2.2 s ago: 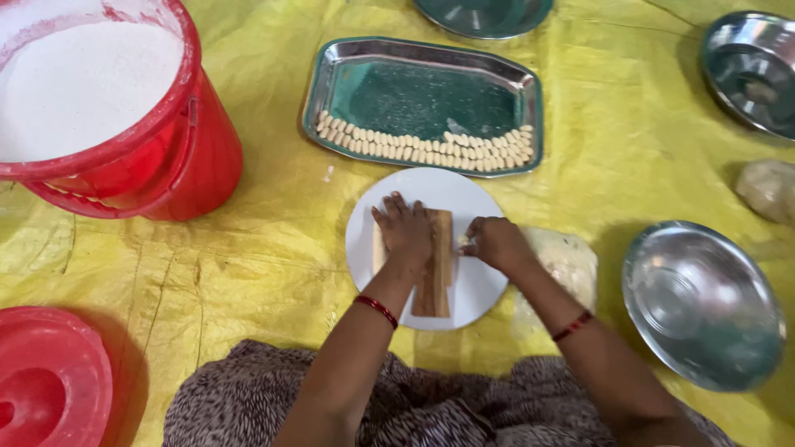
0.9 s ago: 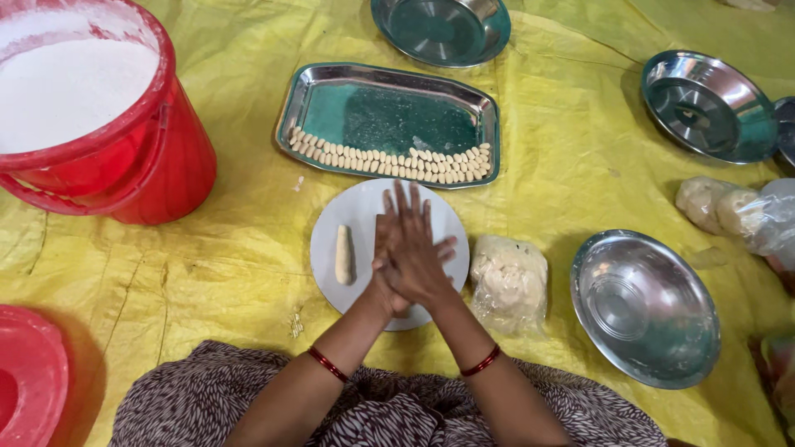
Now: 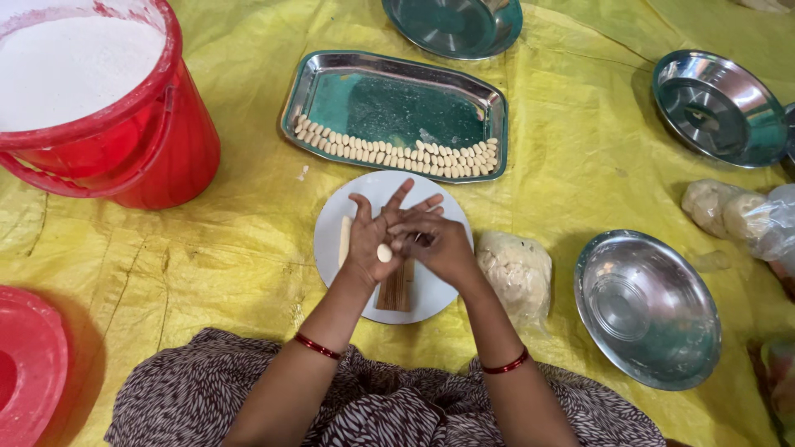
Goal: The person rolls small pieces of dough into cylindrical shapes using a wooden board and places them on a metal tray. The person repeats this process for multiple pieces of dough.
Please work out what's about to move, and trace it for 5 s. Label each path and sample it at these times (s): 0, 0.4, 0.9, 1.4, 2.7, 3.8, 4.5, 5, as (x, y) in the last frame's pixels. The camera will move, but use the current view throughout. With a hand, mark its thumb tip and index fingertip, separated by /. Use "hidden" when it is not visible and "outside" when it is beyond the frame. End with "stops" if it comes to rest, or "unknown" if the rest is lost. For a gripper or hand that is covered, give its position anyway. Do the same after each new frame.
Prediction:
small dough piece: (384, 252) (417, 225) (396, 249) (401, 249) (427, 151) hidden hidden hidden
left hand: (346, 191)/(412, 183) (398, 177)/(398, 167) (381, 262)/(389, 201) (386, 262)/(390, 207) (398, 248)/(394, 213) (380, 242)/(380, 206) (362, 187)/(415, 184) (359, 202)/(407, 195)
right hand: (396, 245)/(394, 226) (417, 225)/(420, 220) (403, 247)/(400, 244) (411, 238)/(412, 215) (426, 151)/(434, 153) (474, 248)/(485, 237) (353, 241)/(361, 184) (345, 250)/(353, 188)

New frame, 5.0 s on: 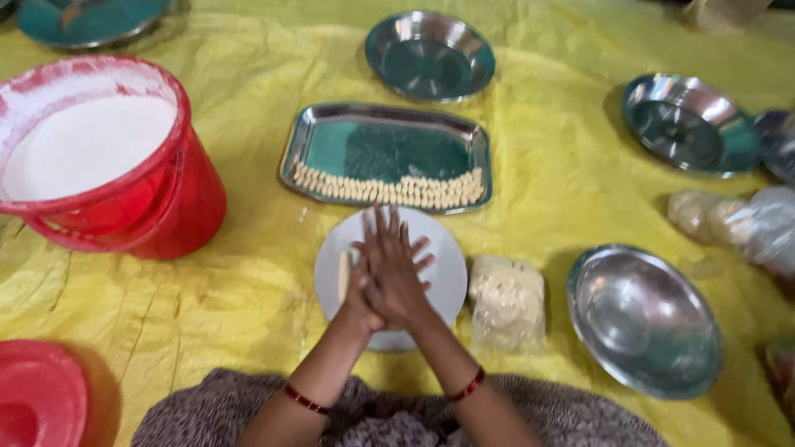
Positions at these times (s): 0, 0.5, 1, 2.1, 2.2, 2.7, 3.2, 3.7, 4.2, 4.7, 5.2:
small dough piece: hidden hidden hidden (399, 256) (419, 241) (397, 267) (389, 264) (391, 251) (393, 250) (417, 197) (430, 172)
left hand: (357, 237)/(401, 227) (362, 235)/(393, 199) (370, 228)/(428, 225) (356, 198)/(387, 199) (399, 210)/(393, 208) (375, 273)/(375, 227) (383, 277)/(379, 235) (384, 279)/(380, 232) (386, 281)/(382, 237) (387, 284)/(384, 243) (389, 279)/(387, 245)
right hand: (345, 283)/(349, 224) (375, 277)/(381, 209) (378, 277)/(387, 213) (401, 262)/(406, 247) (419, 253)/(424, 235) (392, 272)/(398, 263) (392, 267)/(402, 248) (393, 250)/(407, 228) (401, 266)/(401, 248) (424, 212)/(422, 200) (434, 173)/(437, 167)

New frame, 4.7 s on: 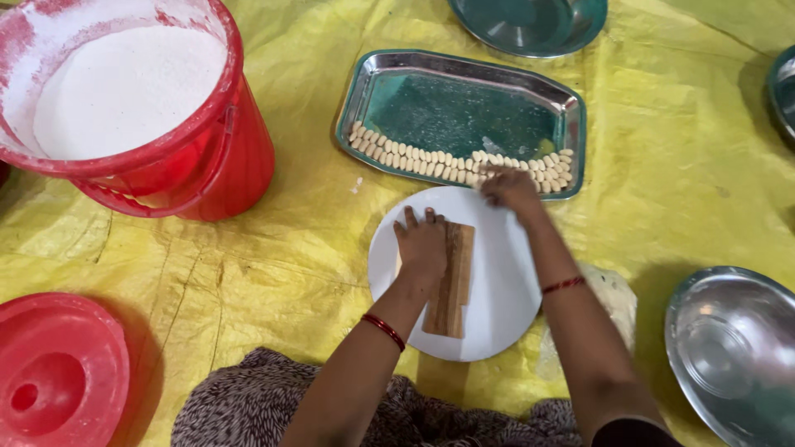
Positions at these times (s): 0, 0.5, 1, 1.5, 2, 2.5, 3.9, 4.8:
long dough log: (399, 263) (399, 263) (399, 263) (399, 263) (399, 263) (399, 263) (424, 275) (401, 289)
small dough piece: (486, 175) (502, 145) (470, 153) stops
left hand: (435, 264)/(435, 218) (437, 260)/(438, 221) (438, 258)/(440, 223) (438, 262)/(440, 218) (402, 239)/(389, 219) (435, 343)/(421, 325) (429, 255)/(441, 249) (434, 258)/(427, 277)
right hand: (485, 188)/(484, 173) (501, 143)/(504, 136) (468, 151)/(464, 147) (485, 135)/(479, 130) (648, 391)/(648, 374) outside (447, 255)/(441, 239) (441, 271)/(434, 254)

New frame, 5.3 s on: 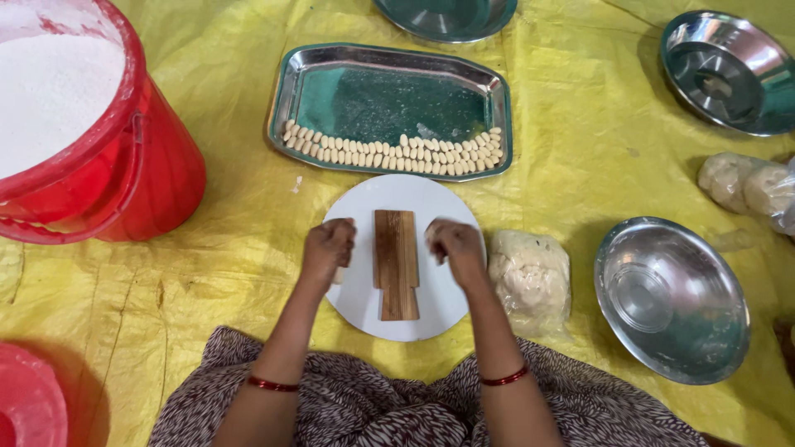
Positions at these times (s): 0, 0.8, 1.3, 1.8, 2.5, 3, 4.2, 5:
long dough log: (339, 268) (355, 287) (354, 282) (336, 282) (351, 275) (353, 280) (340, 297) (359, 278)
left hand: (355, 226)/(358, 235) (386, 250)/(382, 229) (380, 244)/(374, 268) (355, 248)/(357, 246) (373, 236)/(384, 232) (380, 249)/(382, 235) (372, 264)/(369, 274) (376, 242)/(357, 227)
right hand: (429, 230)/(424, 243) (380, 265)/(377, 245) (386, 257)/(377, 241) (428, 229)/(419, 239) (463, 223)/(464, 221) (454, 219)/(457, 204) (383, 275)/(386, 273) (419, 239)/(418, 231)

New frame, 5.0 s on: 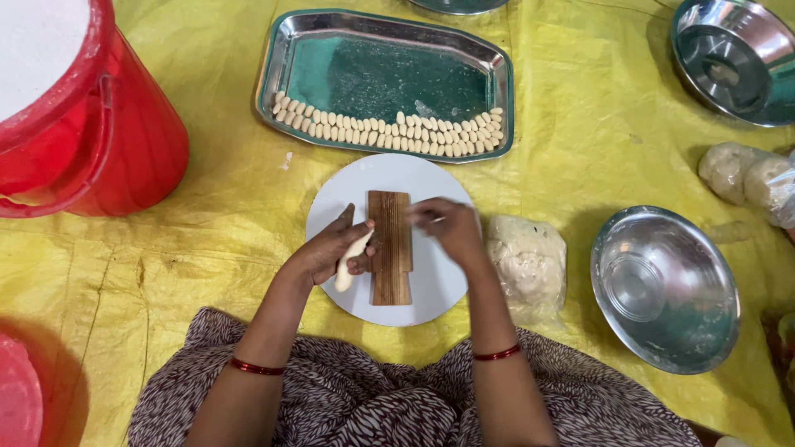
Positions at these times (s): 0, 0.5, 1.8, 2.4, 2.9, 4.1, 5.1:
long dough log: (350, 261) (347, 265) (338, 246) (346, 267) (336, 262) (331, 241) (343, 263)
left hand: (369, 224)/(350, 208) (378, 229)/(383, 248) (352, 212)/(360, 229) (377, 238)/(386, 236) (366, 233)/(363, 253) (347, 209)/(346, 226) (374, 233)/(372, 252)
right hand: (414, 222)/(412, 214) (378, 238)/(377, 229) (451, 224)/(459, 230) (373, 253)/(364, 233) (377, 243)/(367, 224) (456, 220)/(469, 220) (382, 245)/(370, 230)

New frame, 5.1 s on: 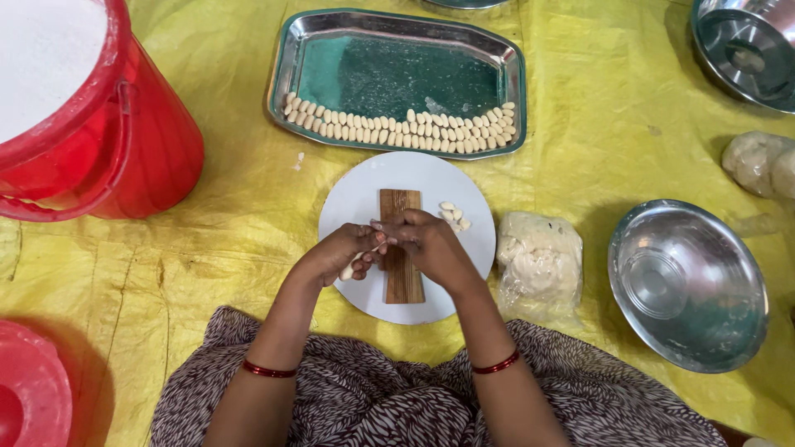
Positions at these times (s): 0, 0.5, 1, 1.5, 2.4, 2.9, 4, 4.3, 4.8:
long dough log: (355, 262) (359, 260) (351, 235) (368, 265) (368, 260) (367, 256) (357, 231) (367, 239) (369, 259)
left hand: (386, 231)/(384, 250) (384, 235)/(377, 250) (362, 207)/(375, 215) (397, 237)/(395, 223) (395, 231)/(394, 255) (389, 226)/(383, 251) (365, 209)/(367, 229) (378, 219)/(383, 230) (392, 236)/(390, 217)
right hand: (394, 243)/(382, 229) (395, 240)/(387, 244) (467, 212)/(479, 213) (393, 251)/(384, 227) (401, 242)/(393, 230) (399, 237)/(384, 223) (478, 213)/(477, 209) (486, 212)/(474, 201) (388, 249)/(380, 228)

